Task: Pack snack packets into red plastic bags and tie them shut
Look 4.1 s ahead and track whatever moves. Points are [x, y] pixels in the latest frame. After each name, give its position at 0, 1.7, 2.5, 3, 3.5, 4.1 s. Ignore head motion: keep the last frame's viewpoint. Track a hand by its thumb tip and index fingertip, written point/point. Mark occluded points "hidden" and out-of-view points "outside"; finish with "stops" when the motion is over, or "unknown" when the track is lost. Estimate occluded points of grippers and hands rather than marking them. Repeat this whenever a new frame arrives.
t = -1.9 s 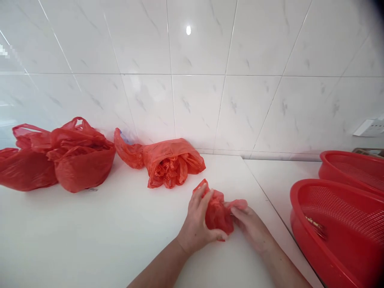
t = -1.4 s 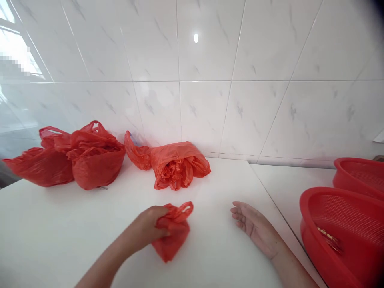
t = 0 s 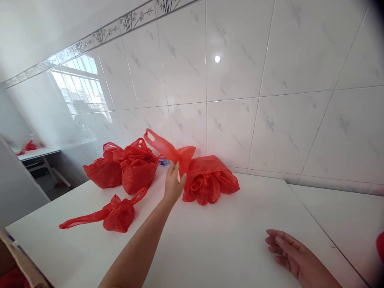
red plastic bag with loop handles: [177, 154] [263, 235] [278, 260] [268, 264] [255, 250] [265, 263]
left hand: [184, 174]/[179, 162] [236, 234]/[243, 223] [235, 221]/[230, 229] [243, 268]/[240, 255] [224, 216]/[230, 220] [247, 249]/[250, 241]
right hand: [277, 236]/[268, 233] [290, 235]/[281, 234] [263, 259]/[251, 248] [272, 284]/[269, 279] [272, 255]/[267, 249] [274, 248]/[267, 243]

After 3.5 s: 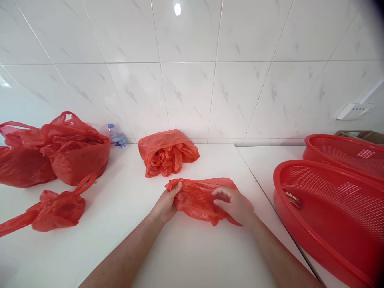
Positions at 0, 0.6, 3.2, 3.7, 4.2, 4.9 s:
red plastic bag with loop handles: [205, 200] [211, 206] [208, 194] [207, 195] [207, 195] [201, 202]
handful of snack packets: [293, 198] [293, 198] hidden hidden [302, 195] [207, 190]
left hand: [182, 182]/[188, 184] [198, 201]/[202, 195] [188, 188]/[192, 183] stops

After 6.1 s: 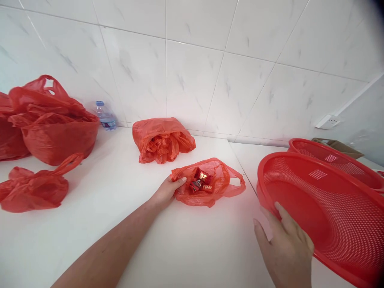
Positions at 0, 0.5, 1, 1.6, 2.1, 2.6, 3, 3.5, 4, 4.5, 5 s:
red plastic bag with loop handles: [204, 184] [204, 185] [203, 184] [205, 158] [205, 178] [203, 184] [206, 185] [206, 199] [207, 198] [203, 208] [203, 214]
left hand: [187, 177]/[191, 173] [187, 177]/[191, 173] [186, 178]/[190, 173] [170, 135]/[170, 135] [175, 144]/[176, 137] [193, 173]/[192, 174] [190, 174]/[191, 175] [209, 212]/[201, 171] [200, 184]/[201, 186] [191, 176]/[192, 175] [205, 190]/[199, 182]
right hand: [259, 220]/[264, 208] [262, 219]/[269, 207] [234, 200]/[248, 185] [271, 137]/[271, 133] [236, 173]/[238, 150] [219, 171]/[212, 168] [225, 166]/[217, 167] unknown

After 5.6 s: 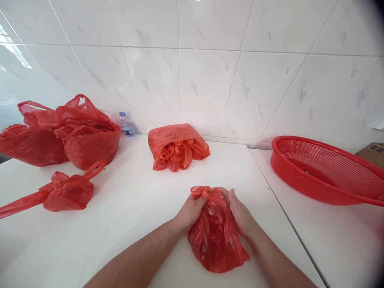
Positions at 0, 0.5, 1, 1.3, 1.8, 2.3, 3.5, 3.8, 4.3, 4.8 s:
red plastic bag with loop handles: [217, 235] [214, 232] [218, 233] [221, 223] [232, 213] [229, 229] [100, 183] stops
empty red plastic bag: hidden hidden hidden hidden hidden hidden hidden hidden [192, 160] [210, 168]
red bag stuffed with spare bags: [178, 146] [178, 146] [178, 146] [178, 146] [178, 146] [178, 146] [178, 146] [180, 145] [179, 146] [193, 150]
left hand: [211, 192]/[215, 197] [214, 198]/[214, 192] [215, 205]/[223, 200] [207, 201]/[218, 189] [216, 219]/[225, 225] [223, 222]/[224, 192] [172, 168]/[170, 156] [182, 167]/[178, 151] [174, 164]/[177, 152] [190, 165]/[188, 159]
right hand: [225, 190]/[210, 193] [214, 199]/[214, 192] [219, 199]/[215, 193] [236, 185]/[229, 181] [244, 184]/[240, 181] [223, 199]/[219, 195] [211, 190]/[209, 191] [187, 183]/[187, 166] [194, 177]/[199, 163] [227, 178]/[221, 175]

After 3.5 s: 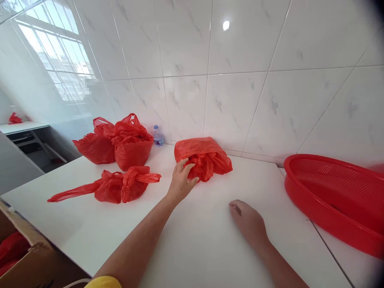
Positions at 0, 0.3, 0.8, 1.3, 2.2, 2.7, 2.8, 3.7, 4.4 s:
empty red plastic bag: hidden hidden [214, 173] [232, 183] [227, 188] [221, 187] [217, 189] [221, 196] [219, 200]
red bag stuffed with spare bags: [203, 158] [203, 158] [202, 158] [216, 163] [206, 157] [196, 155] stops
left hand: [194, 178]/[194, 166] [203, 178]/[201, 162] [195, 174]/[199, 164] [211, 178]/[210, 172] [211, 161]/[212, 155] [202, 160]/[200, 154] [202, 163]/[201, 157] [227, 216]/[221, 219] [205, 192]/[204, 197]
right hand: [233, 208]/[230, 209] [208, 196]/[208, 178] [215, 191]/[220, 177] [251, 197]/[244, 193] [248, 213]/[251, 224] [286, 192]/[292, 204] [281, 189]/[286, 200] [262, 192]/[267, 184] [228, 210]/[223, 211]

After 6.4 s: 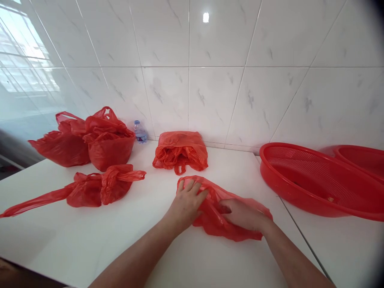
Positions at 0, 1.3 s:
empty red plastic bag: [221, 210] [230, 204]
left hand: [201, 210]/[212, 193] [201, 191]/[201, 187]
right hand: [222, 215]/[223, 214] [296, 180]/[292, 176]

